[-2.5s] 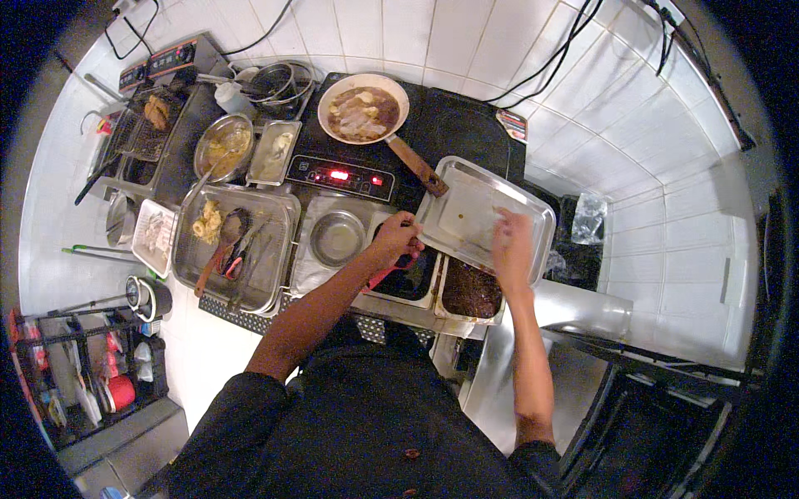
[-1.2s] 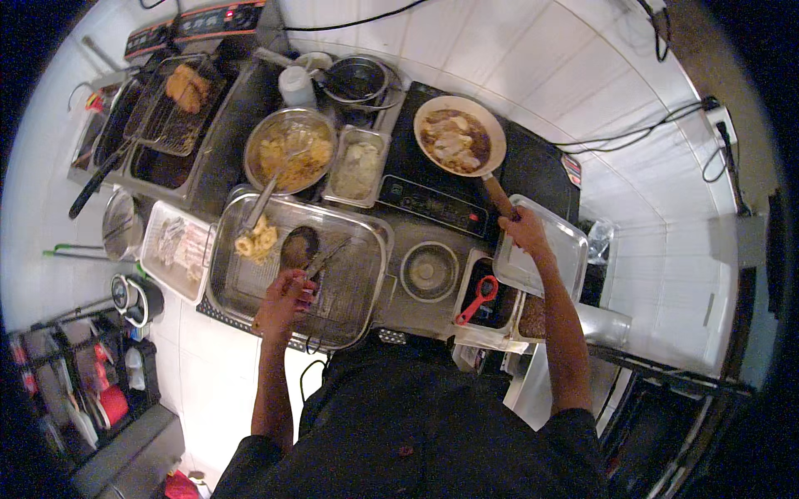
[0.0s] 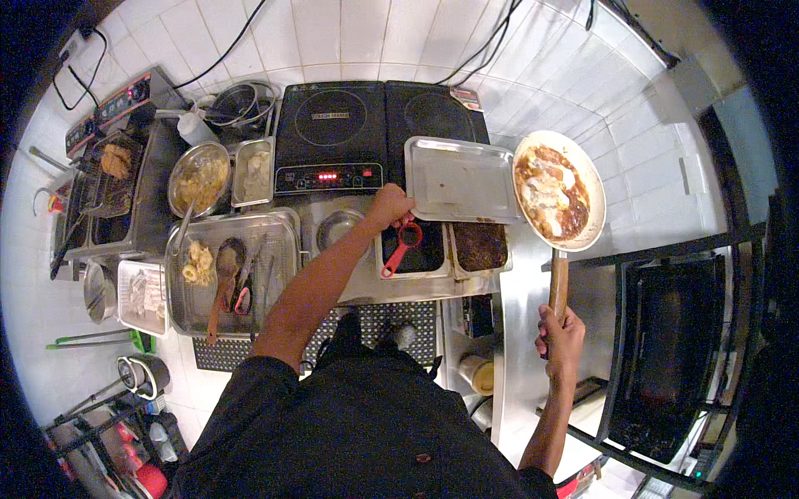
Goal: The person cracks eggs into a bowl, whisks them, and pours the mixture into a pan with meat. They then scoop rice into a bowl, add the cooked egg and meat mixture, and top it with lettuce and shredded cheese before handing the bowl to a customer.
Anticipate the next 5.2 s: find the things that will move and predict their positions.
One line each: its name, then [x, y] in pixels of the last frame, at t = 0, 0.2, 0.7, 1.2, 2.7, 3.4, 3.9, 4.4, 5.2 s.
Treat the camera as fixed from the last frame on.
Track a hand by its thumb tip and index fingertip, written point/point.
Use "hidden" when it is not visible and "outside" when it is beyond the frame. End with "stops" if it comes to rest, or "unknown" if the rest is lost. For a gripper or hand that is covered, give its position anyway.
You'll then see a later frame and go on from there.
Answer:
cream frying pan with wooden handle: [558, 193] [578, 220] [576, 225] [574, 242] [523, 493] outside outside outside outside
shallow metal tray: [462, 180] [445, 184] [307, 155] [354, 150] [354, 150] hidden hidden hidden hidden
wooden spoon: [225, 281] [225, 281] [225, 281] [225, 281] hidden [508, 432] outside outside outside
cooked egg and meat mixture: [553, 193] [568, 218] [564, 223] [564, 244] [525, 498] outside outside outside outside
left hand: [413, 204]/[410, 213] [374, 194]/[376, 197] [243, 196]/[243, 194] [464, 191]/[475, 181] [352, 369]/[343, 344] [506, 457]/[508, 450] outside outside outside
right hand: [542, 305]/[545, 318] [551, 321]/[554, 332] [547, 332]/[549, 341] [526, 343]/[526, 354] outside outside outside outside outside

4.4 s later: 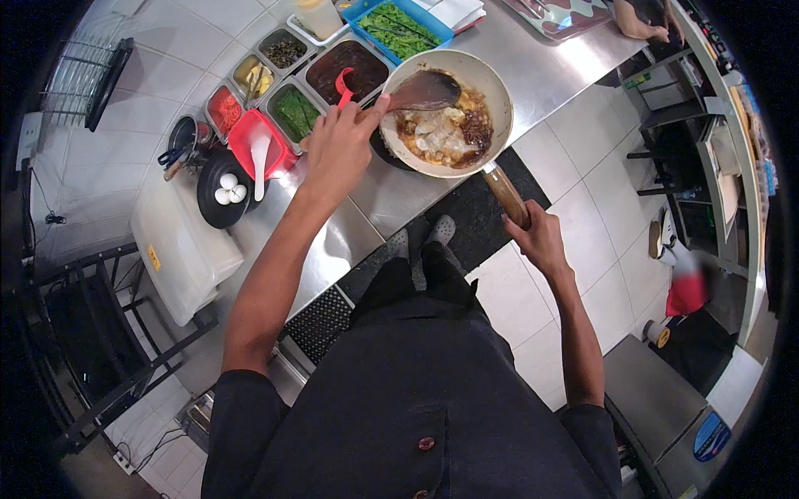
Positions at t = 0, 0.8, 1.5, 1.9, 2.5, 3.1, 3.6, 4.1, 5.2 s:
cream frying pan with wooden handle: [447, 115] [432, 98] [443, 100] [441, 107] [438, 105] [429, 101] [436, 99] [442, 100] [473, 74]
wooden spoon: [399, 102] [384, 103] [386, 100] [377, 122] [377, 136] [364, 126] [361, 135] [382, 149] [365, 161]
cooked egg and meat mixture: [444, 127] [427, 122] [430, 125] [426, 136] [418, 137] [417, 140] [412, 134] stops
left hand: [359, 134]/[388, 96] [343, 140]/[373, 100] [342, 136]/[370, 99] [336, 151]/[365, 118] [335, 166]/[366, 131] [329, 158]/[350, 124] [336, 166]/[355, 132] [355, 170]/[377, 143] [362, 203]/[362, 166]
right hand: [506, 220]/[519, 218] [495, 202]/[511, 201] [500, 205]/[516, 206] [499, 214]/[514, 208] [506, 212]/[522, 203] [524, 201]/[538, 192] [540, 193]/[551, 187] [548, 200]/[559, 196] [563, 170]/[581, 169]

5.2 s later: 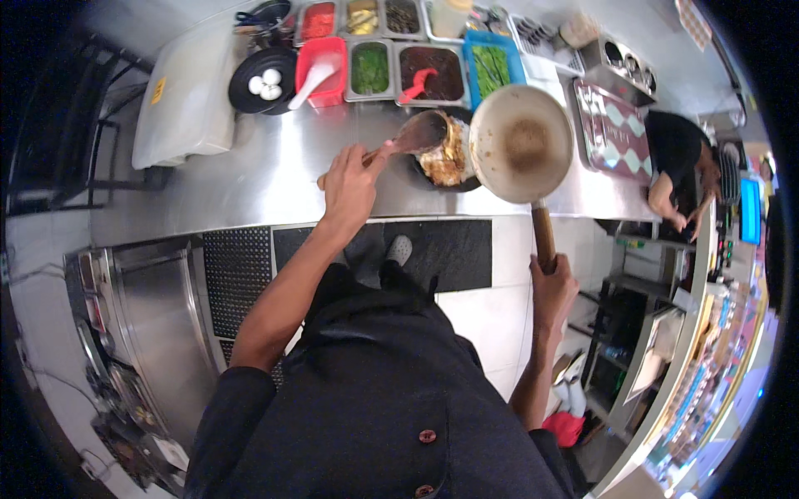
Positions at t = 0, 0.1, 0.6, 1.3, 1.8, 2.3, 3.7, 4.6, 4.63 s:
cream frying pan with wooden handle: [521, 146] [518, 138] [297, 162] [75, 260] [81, 274] [84, 275] hidden hidden hidden
wooden spoon: [397, 145] [372, 158] [275, 233] [87, 265] [87, 279] [91, 282] hidden hidden hidden
left hand: [367, 174]/[391, 147] [360, 191]/[375, 155] [292, 251]/[299, 248] [145, 396]/[144, 395] [163, 396]/[165, 392] [143, 398]/[143, 393] [294, 202]/[311, 197] [466, 93]/[470, 87] [480, 88]/[486, 83]
right hand: [535, 258]/[549, 266] [527, 254]/[539, 263] [341, 271]/[353, 269] [105, 254]/[109, 248] [101, 262]/[104, 256] [106, 280]/[112, 268] [100, 454]/[99, 439] [728, 329]/[695, 373] [733, 323]/[706, 367]

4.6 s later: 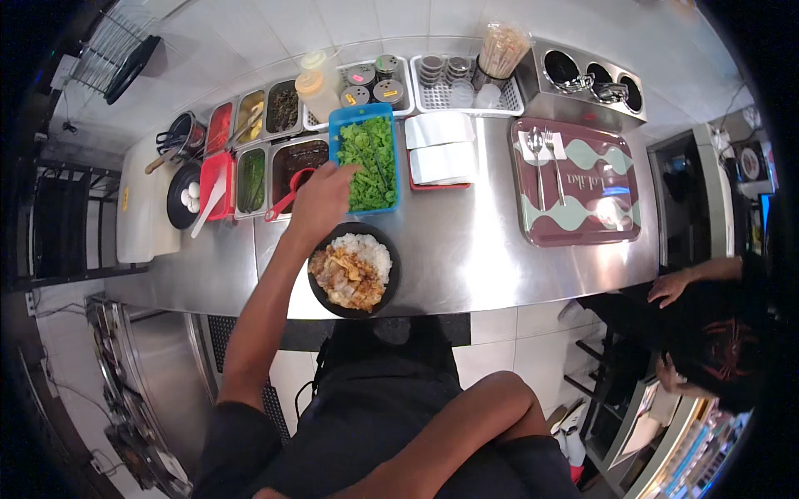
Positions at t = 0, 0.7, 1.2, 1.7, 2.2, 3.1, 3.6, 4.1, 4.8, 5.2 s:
black bowl of rice: [353, 271] [353, 271] [353, 271] [361, 263] [371, 255] [381, 256] stops
cooked egg and meat mixture: [347, 278] [347, 278] [347, 278] [352, 272] [362, 265] [376, 274] stops
small metal tongs: [380, 168] [379, 164] [327, 120] [340, 128] [338, 138] [297, 124] [324, 141] [327, 144] [350, 247] [348, 245]
bunch of lettuce leaves: hidden hidden hidden hidden hidden [339, 120] [369, 133] [357, 145] [389, 232] [383, 238]
left hand: [346, 181]/[359, 170] [374, 177]/[384, 173] [338, 128]/[337, 105] [344, 121]/[342, 117] [338, 144]/[331, 140] [283, 137]/[280, 125] [304, 146]/[304, 139] [316, 145]/[314, 141] [340, 257]/[337, 245] [341, 259]/[335, 249]
right hand: outside [515, 293]/[507, 301] [441, 291]/[430, 296] [409, 264]/[412, 263] [420, 251]/[422, 254] [467, 234]/[465, 232] [720, 247]/[706, 220] [644, 235]/[628, 221] [462, 249]/[446, 255] [465, 256]/[450, 263]

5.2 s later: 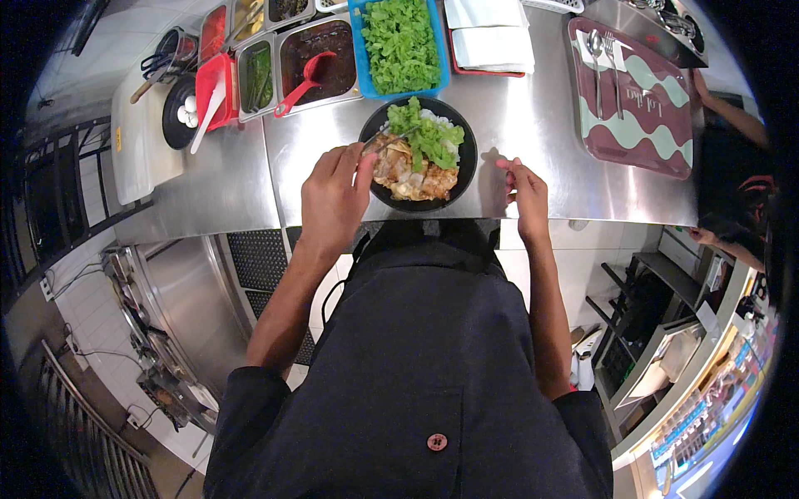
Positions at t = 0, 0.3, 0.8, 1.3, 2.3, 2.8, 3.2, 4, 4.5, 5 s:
small metal tongs: [381, 141] [362, 142] [386, 150] [427, 137] [410, 148] [401, 154] [406, 143] [417, 121] [383, 72] [372, 49]
left hand: [372, 159]/[363, 146] [363, 169]/[352, 154] [372, 167]/[371, 148] [410, 165]/[412, 146] [413, 177]/[433, 156] [389, 167]/[388, 151] [402, 146]/[398, 130] [401, 144]/[403, 120] [366, 97]/[364, 71] [365, 61]/[363, 38]
right hand: [516, 160]/[498, 166] [515, 159]/[496, 165] [518, 167]/[501, 170] [520, 174]/[502, 178] [515, 183]/[499, 187] [514, 187]/[499, 187] [517, 185]/[503, 184] [521, 183]/[506, 182] [516, 187]/[502, 185] [479, 170]/[470, 169]

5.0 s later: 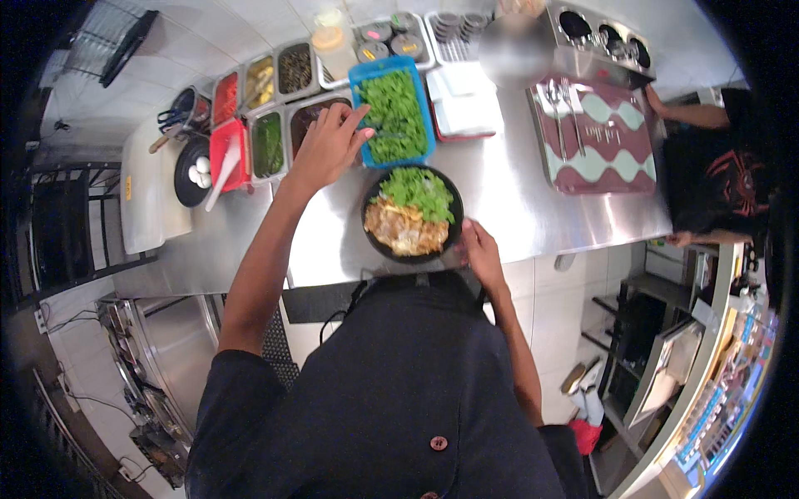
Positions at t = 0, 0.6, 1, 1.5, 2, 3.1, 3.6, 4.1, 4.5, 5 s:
black bowl of rice: [412, 213] [425, 212] [441, 210] stops
cooked egg and meat mixture: [406, 230] [418, 228] [431, 227] stops
bunch of lettuce leaves: [418, 192] [434, 193] [448, 193] stops
squeeze bottle of orange sauce: [332, 50] [330, 46] [254, 26] [399, 189] [421, 187] [396, 188] [400, 189] [302, 46] [329, 37] [333, 23]
left hand: [367, 133]/[364, 112] [347, 64]/[316, 45] [258, 17]/[240, 7] [384, 213]/[410, 161] [400, 203]/[431, 165] [380, 200]/[395, 164] [383, 212]/[395, 164] [314, 63]/[288, 34] [340, 65]/[324, 37] [388, 43]/[384, 31]
right hand: [465, 223]/[457, 224] [459, 221]/[460, 222] [495, 218]/[481, 222] [532, 201]/[529, 202] [532, 201]/[530, 204] [528, 203]/[526, 205] [529, 205]/[526, 207] [532, 242]/[523, 243] [560, 362]/[551, 358] [518, 356]/[515, 356]

